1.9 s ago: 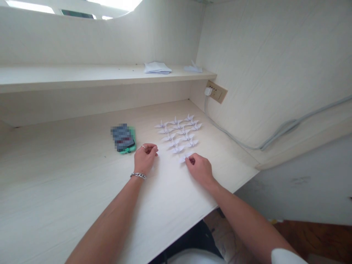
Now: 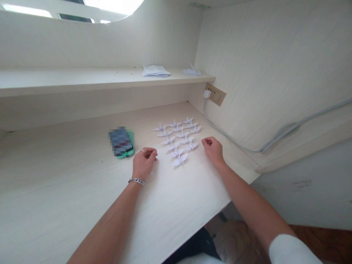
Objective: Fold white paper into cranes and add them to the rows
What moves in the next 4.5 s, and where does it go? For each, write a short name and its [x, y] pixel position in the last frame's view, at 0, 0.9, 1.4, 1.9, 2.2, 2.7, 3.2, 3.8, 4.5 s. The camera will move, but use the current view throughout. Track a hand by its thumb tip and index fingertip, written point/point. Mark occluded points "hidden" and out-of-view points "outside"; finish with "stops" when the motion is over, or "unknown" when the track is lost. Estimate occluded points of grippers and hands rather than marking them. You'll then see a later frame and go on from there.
white paper crane: [195, 130] [195, 132] [207, 149] [197, 156] [195, 154] stops
right hand: [203, 140]/[203, 142] [199, 132]/[198, 132] [208, 150]/[207, 151] [200, 158]/[200, 159] [200, 155]/[200, 156] [199, 155]/[200, 155] [198, 154]/[200, 154] [201, 132]/[202, 132] [194, 126]/[194, 127]

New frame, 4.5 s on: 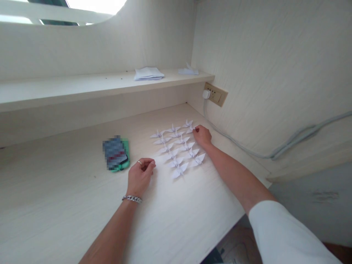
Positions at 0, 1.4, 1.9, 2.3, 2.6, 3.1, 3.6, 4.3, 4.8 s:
white paper crane: [191, 131] [188, 184] [186, 183] [187, 183] stops
white paper crane: [188, 125] [188, 125] [188, 125] [188, 125] [188, 125] [188, 125] [189, 123] [212, 159] [213, 175]
left hand: [154, 162]/[154, 163] [154, 163]/[154, 162] [154, 163]/[154, 162] [154, 163]/[154, 162] [154, 161]/[153, 161] [154, 157]/[155, 163] [171, 159]/[164, 174] [161, 150]/[164, 158] [174, 171]/[164, 185]
right hand: [195, 130]/[195, 131] [192, 184]/[192, 187] [192, 184]/[193, 186] [191, 185]/[192, 186] [198, 173]/[199, 176] [197, 128]/[197, 126] [191, 124]/[190, 124] [214, 157]/[213, 158] [213, 175]/[213, 178]

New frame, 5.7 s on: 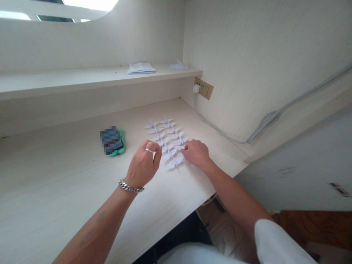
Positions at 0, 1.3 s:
left hand: [160, 150]/[159, 153] [171, 159]/[170, 156]
right hand: [183, 149]/[186, 150] [194, 155]/[196, 154]

